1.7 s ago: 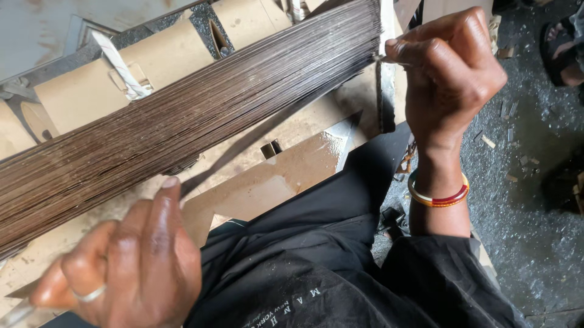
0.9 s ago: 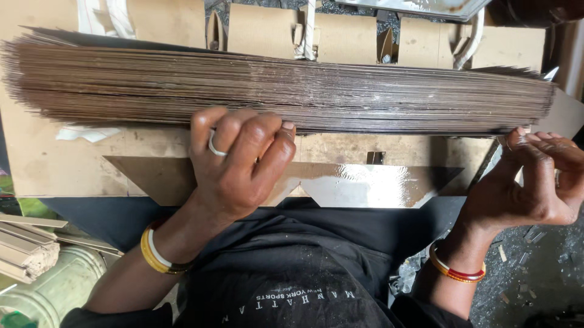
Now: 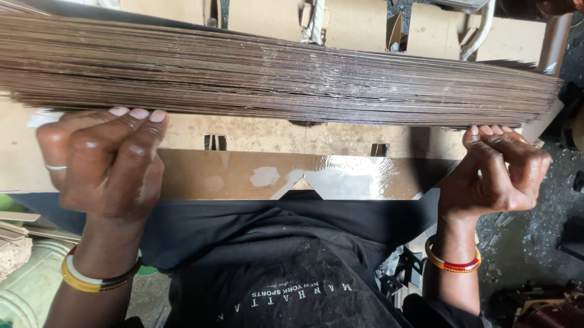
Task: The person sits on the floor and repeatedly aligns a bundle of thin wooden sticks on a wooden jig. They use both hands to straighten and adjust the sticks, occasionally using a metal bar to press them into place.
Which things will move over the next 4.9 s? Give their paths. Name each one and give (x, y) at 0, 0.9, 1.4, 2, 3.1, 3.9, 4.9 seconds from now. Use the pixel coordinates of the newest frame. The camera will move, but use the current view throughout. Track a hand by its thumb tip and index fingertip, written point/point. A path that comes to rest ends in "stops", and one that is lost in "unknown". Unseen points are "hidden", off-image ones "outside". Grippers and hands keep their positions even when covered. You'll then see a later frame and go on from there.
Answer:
brown notched metal lamination strip: (297, 169) (311, 163) (285, 126) (294, 109) (288, 126) (285, 113) hidden
left hand: (158, 120)/(167, 122) (236, 165)/(249, 157) (36, 93)/(26, 88) (4, 79)/outside (34, 118)/(38, 121) (48, 109)/(59, 112) (86, 96)/(42, 91)
right hand: (472, 126)/(465, 139) (357, 177)/(368, 162) (382, 163)/(382, 151) (373, 135)/(380, 130) (386, 120)/(391, 144) (383, 125)/(385, 123) (451, 103)/(453, 94)

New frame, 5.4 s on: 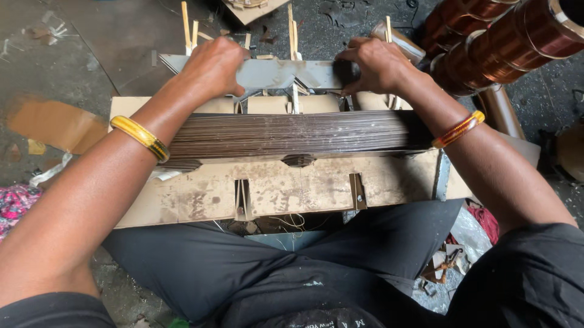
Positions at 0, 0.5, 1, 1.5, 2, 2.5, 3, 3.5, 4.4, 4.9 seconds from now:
batch of grey notched metal sheets: (292, 73) (290, 74) (292, 66) (297, 61) (300, 209) (301, 210) (306, 212) stops
thin grey metal lamination strip: hidden hidden hidden hidden hidden hidden (305, 213) (321, 201) (337, 180) (340, 180)
left hand: (248, 97)/(253, 56) (251, 96)/(250, 63) (255, 97)/(255, 57) (233, 87)/(233, 32) (241, 244)/(244, 190) (295, 233)/(283, 193) (284, 226)/(292, 200) (264, 227)/(275, 211) (304, 189)/(314, 175) (296, 207)/(306, 186)
right hand: (329, 101)/(321, 47) (333, 98)/(324, 49) (342, 88)/(325, 37) (388, 90)/(377, 34) (368, 233)/(355, 184) (315, 229)/(318, 191) (307, 219)/(320, 200) (423, 182)/(426, 178) (455, 157)/(459, 165) (456, 153)/(465, 165)

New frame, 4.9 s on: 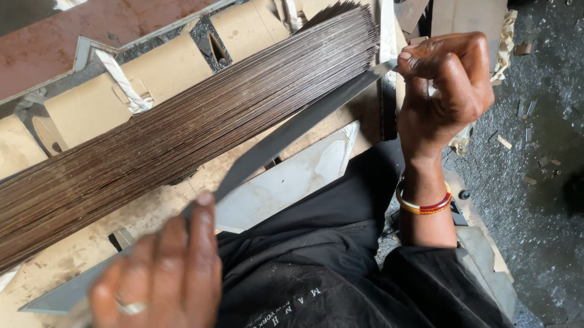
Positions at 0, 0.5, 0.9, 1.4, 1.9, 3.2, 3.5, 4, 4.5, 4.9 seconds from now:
thin grey metal lamination strip: (242, 171) (197, 163) (203, 165) (199, 159) (165, 176) (175, 177) (184, 168) (178, 165) (192, 164) (198, 165)
knife with black taped handle: (388, 87) (388, 87) (388, 87) (388, 87) (398, 99) (259, 216) (242, 166) (209, 72) stops
left hand: (200, 233)/(198, 204) (164, 185)/(155, 184) (166, 185)/(161, 191) (176, 172)/(176, 185) (149, 178)/(142, 179) (159, 179)/(159, 184) (172, 174)/(169, 180) (58, 215)/(53, 217) (67, 231)/(70, 239) (57, 241)/(65, 242)
right hand: (398, 48)/(414, 66) (403, 54)/(397, 58) (406, 63)/(396, 62) (393, 53)/(385, 60) (417, 73)/(391, 69) (292, 214)/(292, 189) (386, 134)/(409, 79) (329, 81)/(331, 74) (348, 78)/(354, 92) (350, 84)/(355, 98)

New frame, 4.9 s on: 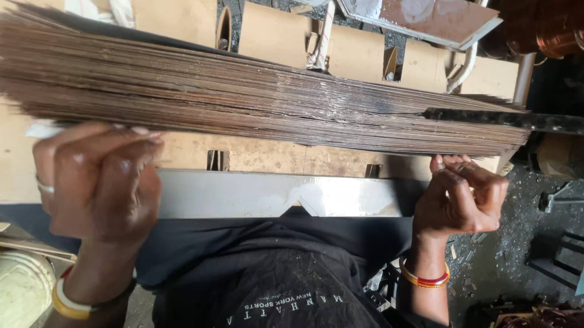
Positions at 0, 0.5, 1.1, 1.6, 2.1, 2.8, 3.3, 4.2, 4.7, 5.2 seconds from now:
batch of grey notched metal sheets: (295, 191) (295, 191) (306, 190) (301, 193) (297, 184) (296, 183) (300, 188) (287, 181) stops
thin grey metal lamination strip: hidden hidden hidden hidden hidden hidden (297, 178) (273, 146) (281, 145) (279, 135)
left hand: (149, 134)/(159, 140) (270, 200)/(254, 163) (291, 210)/(287, 173) (282, 214)/(285, 177) (284, 212)/(277, 160) (289, 205)/(273, 159) (286, 206)/(280, 160) (75, 131)/(57, 120) (40, 109)/(44, 110) (9, 103)/outside
right hand: (436, 154)/(438, 167) (414, 165)/(418, 171) (327, 206)/(356, 179) (327, 202)/(360, 179) (311, 206)/(326, 164) (311, 197)/(321, 152) (307, 200)/(321, 164) (348, 167)/(347, 155) (345, 145)/(338, 129) (342, 147)/(337, 130)

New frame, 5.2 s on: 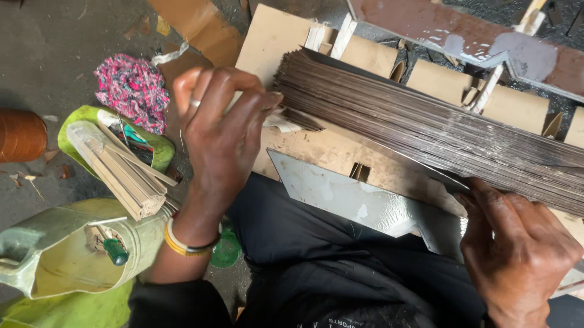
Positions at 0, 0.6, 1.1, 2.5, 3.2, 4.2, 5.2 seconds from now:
thin grey metal lamination strip: (429, 170) (427, 180) (436, 185) (430, 184) (463, 186) (467, 191) (467, 191)
left hand: (268, 105)/(264, 105) (288, 120)/(273, 110) (284, 124)/(272, 114) (274, 140)/(274, 140) (456, 169)/(460, 169) (456, 182)/(447, 184) (451, 180)/(442, 186)
right hand: (478, 202)/(477, 184) (459, 214)/(465, 186) (470, 209)/(476, 200) (517, 208)/(525, 222) outside outside (580, 309)/(580, 303)

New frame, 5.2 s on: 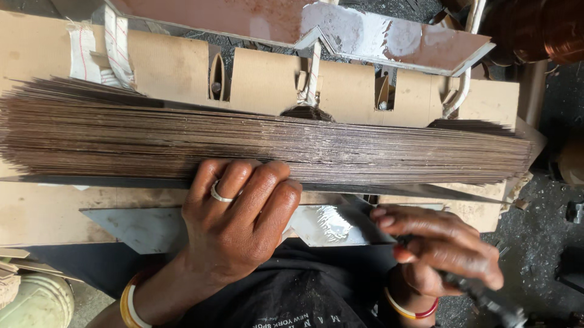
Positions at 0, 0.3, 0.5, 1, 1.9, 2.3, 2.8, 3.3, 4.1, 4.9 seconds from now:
thin grey metal lamination strip: (306, 187) (303, 184) (304, 181) (296, 171) (277, 180) (280, 183) (283, 182) hidden hidden hidden
knife with black taped handle: (438, 269) (420, 262) (468, 265) (408, 217) (418, 218) (423, 221) (427, 227) (549, 285) (469, 225) (469, 225)
left hand: (290, 179)/(282, 189) (294, 178)/(289, 183) (295, 175)/(289, 180) (178, 164)/(170, 166) (116, 191)/(129, 184) (113, 202)/(129, 188) (115, 198)/(131, 187) (231, 220)/(217, 199) (283, 237)/(270, 202) (280, 239)/(271, 197)
right hand: (407, 267)/(410, 256) (401, 259)/(398, 259) (440, 244)/(450, 243) (397, 195)/(398, 177) (403, 186)/(407, 188) (412, 196)/(412, 195) (420, 206)/(415, 202) (502, 260)/(554, 225) (314, 254)/(336, 204) (295, 244)/(317, 199)

